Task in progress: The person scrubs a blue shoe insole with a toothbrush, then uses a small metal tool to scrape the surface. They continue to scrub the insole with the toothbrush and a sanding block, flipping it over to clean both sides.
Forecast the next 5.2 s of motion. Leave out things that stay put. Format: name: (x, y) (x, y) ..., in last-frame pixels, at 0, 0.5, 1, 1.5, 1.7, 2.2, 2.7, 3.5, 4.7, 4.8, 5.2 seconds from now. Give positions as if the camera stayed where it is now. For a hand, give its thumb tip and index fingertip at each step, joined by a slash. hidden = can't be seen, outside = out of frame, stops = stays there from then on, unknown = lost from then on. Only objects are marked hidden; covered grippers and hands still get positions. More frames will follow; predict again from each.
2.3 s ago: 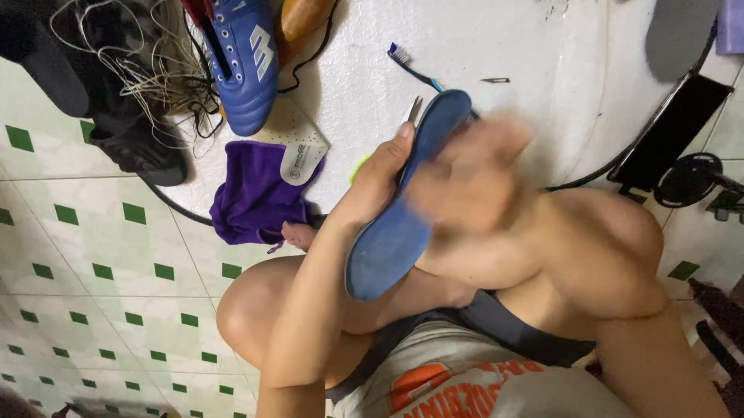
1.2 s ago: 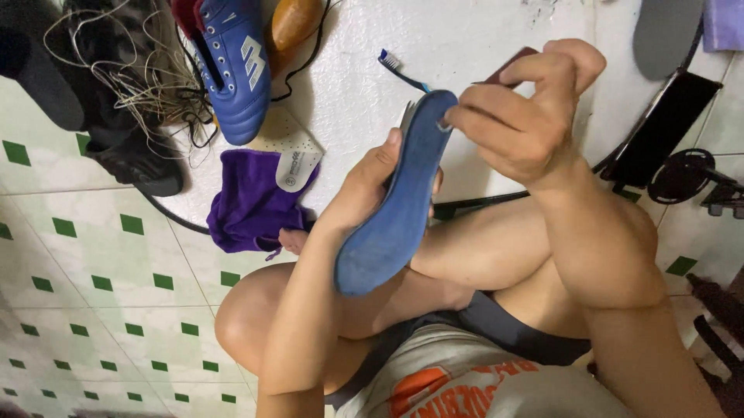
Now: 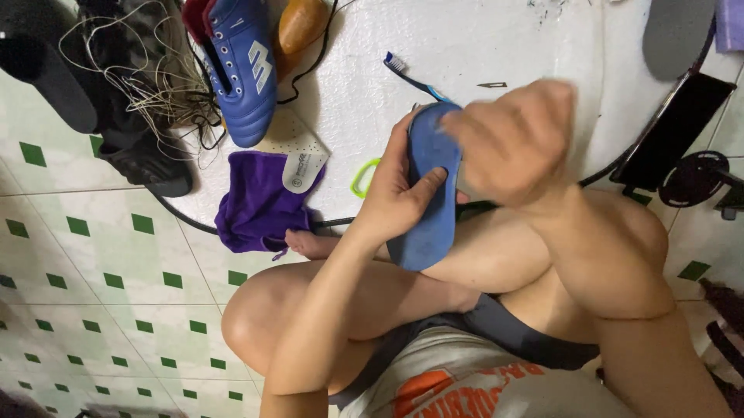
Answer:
blue shoe insole: (428, 192) (403, 150) (475, 162) (451, 133) (458, 126) (469, 124) (461, 113) (447, 131) (419, 120) (432, 114) (439, 142)
reddish-brown sanding block: (496, 92) (477, 116) (518, 147) (487, 109) (421, 164) hidden hidden (394, 212) hidden hidden (444, 149)
left hand: (438, 175)/(428, 111) (384, 135)/(391, 107) (433, 190)/(448, 139) (425, 181)/(430, 121) (430, 196)/(438, 126) (434, 199)/(448, 126) (421, 202)/(438, 127) (368, 147)/(411, 140) (402, 152)/(424, 129) (396, 142)/(422, 105) (392, 150)/(449, 132)
right hand: (453, 117)/(443, 113) (478, 118)/(480, 114) (541, 136)/(530, 144) (490, 83)/(478, 102) (428, 146)/(421, 143) (469, 131)/(449, 125) (431, 150)/(422, 150) (396, 194)/(392, 201) (404, 212)/(394, 213) (397, 219)/(390, 220) (428, 161)/(430, 151)

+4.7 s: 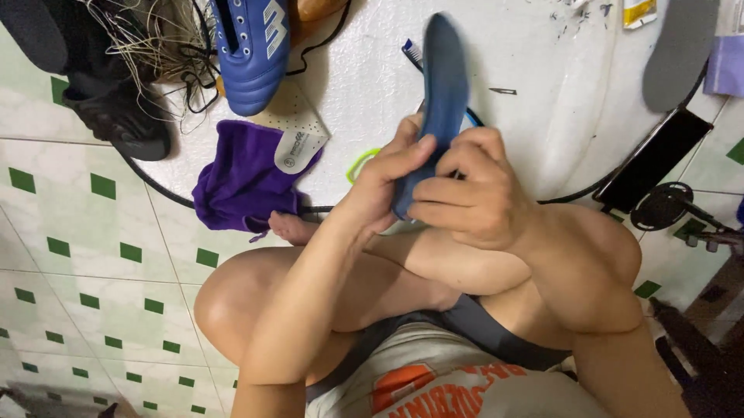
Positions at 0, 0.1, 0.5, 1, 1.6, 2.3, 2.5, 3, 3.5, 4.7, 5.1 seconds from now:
blue shoe insole: (441, 110) (453, 106) (457, 135) (476, 139) (471, 134) (476, 133) (467, 124) (455, 125) (454, 117) (460, 133) (469, 121)
reddish-brown sanding block: hidden hidden (469, 142) hidden hidden hidden hidden hidden hidden (485, 122) hidden
left hand: (422, 141)/(440, 120) (416, 130)/(438, 96) (412, 138)/(464, 126) (417, 150)/(455, 137) (416, 136)/(457, 144) (421, 143)/(452, 142) (418, 133)/(460, 122) (408, 133)/(449, 115) (405, 130)/(440, 119) (423, 137)/(462, 120) (422, 136)/(456, 124)
right hand: (420, 204)/(407, 204) (413, 210)/(402, 211) (452, 153)/(453, 143) (410, 195)/(408, 207) (422, 190)/(430, 190) (417, 200)/(410, 202) (444, 157)/(434, 164) (458, 133)/(455, 139) (421, 167)/(434, 177) (473, 118)/(469, 123) (435, 154)/(436, 162)

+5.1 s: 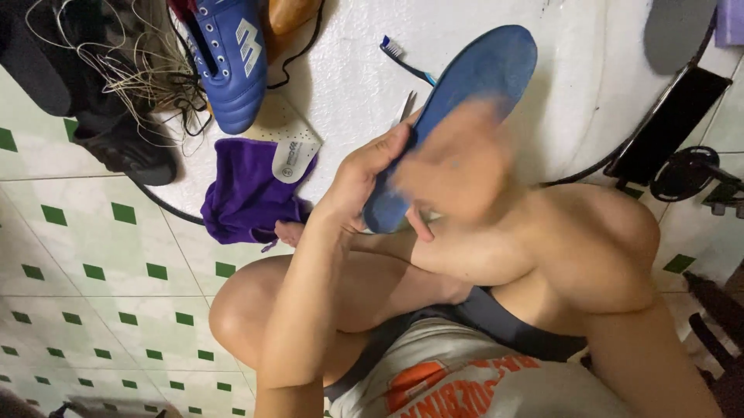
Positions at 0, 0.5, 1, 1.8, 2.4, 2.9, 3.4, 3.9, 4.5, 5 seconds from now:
blue shoe insole: (448, 110) (429, 118) (429, 120) (419, 153) (401, 185) (413, 161) (406, 173) (399, 161) stops
reddish-brown sanding block: hidden hidden hidden (508, 98) (484, 82) (401, 183) (511, 67) (474, 119) (405, 173) (440, 127)
left hand: (398, 131)/(437, 115) (392, 131)/(428, 111) (398, 129)/(439, 110) (379, 154)/(436, 117) (378, 128)/(441, 159) (388, 128)/(425, 136) (384, 132)/(432, 127) (364, 114)/(424, 123) (367, 121)/(403, 108) (386, 108)/(424, 102)
right hand: (409, 148)/(412, 156) (418, 143)/(414, 149) (436, 134)/(427, 131) (505, 110)/(497, 100) (433, 132)/(420, 139) (379, 225)/(370, 220) (487, 101)/(480, 90) (476, 115)/(465, 97) (397, 186)/(394, 173) (415, 186)/(422, 143)

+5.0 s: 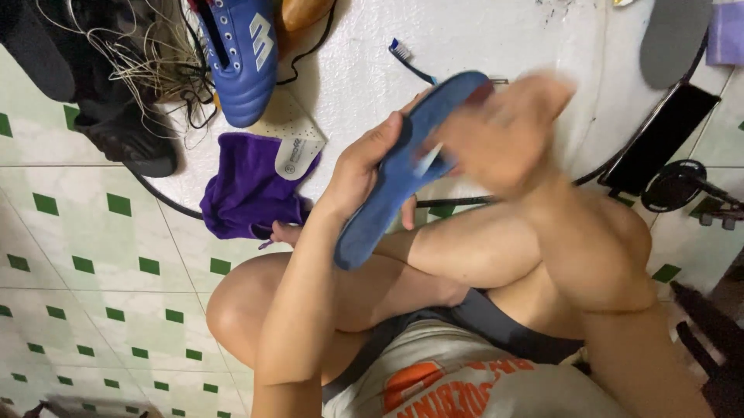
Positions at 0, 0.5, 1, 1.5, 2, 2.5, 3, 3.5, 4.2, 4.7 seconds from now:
blue shoe insole: (403, 165) (402, 170) (401, 176) (405, 161) (423, 172) (423, 170) (416, 189) (408, 188) (407, 181) (405, 179)
reddish-brown sanding block: (448, 130) (405, 173) (427, 147) (422, 158) (561, 69) (496, 109) (461, 137) (445, 145) stops
left hand: (394, 111)/(430, 107) (399, 132)/(433, 110) (403, 129)/(438, 100) (397, 128)/(431, 104) (386, 138)/(423, 120) (396, 148)/(449, 120) (402, 136)/(452, 124) (392, 126)/(426, 152) (387, 124)/(425, 138) (375, 127)/(422, 137)
right hand: (422, 187)/(429, 146) (410, 194)/(394, 191) (424, 142)/(425, 146) (416, 183)/(404, 184) (562, 75)/(573, 44) (497, 118)/(492, 92) (434, 170)/(431, 164) (431, 166)/(422, 165) (426, 164)/(422, 167) (435, 178)/(430, 170)

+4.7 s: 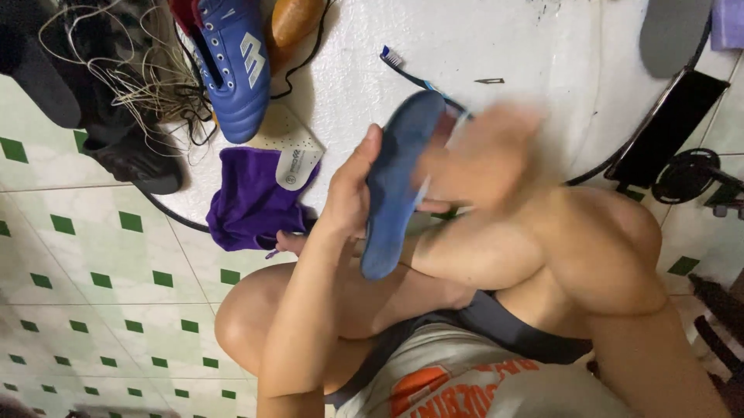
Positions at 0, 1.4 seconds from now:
blue shoe insole: (399, 182) (353, 162)
reddish-brown sanding block: (438, 145) (524, 67)
blue and white toothbrush: (427, 86) (415, 155)
left hand: (368, 132)/(415, 140) (309, 92)/(381, 100)
right hand: (427, 180)/(422, 172) (466, 129)/(469, 147)

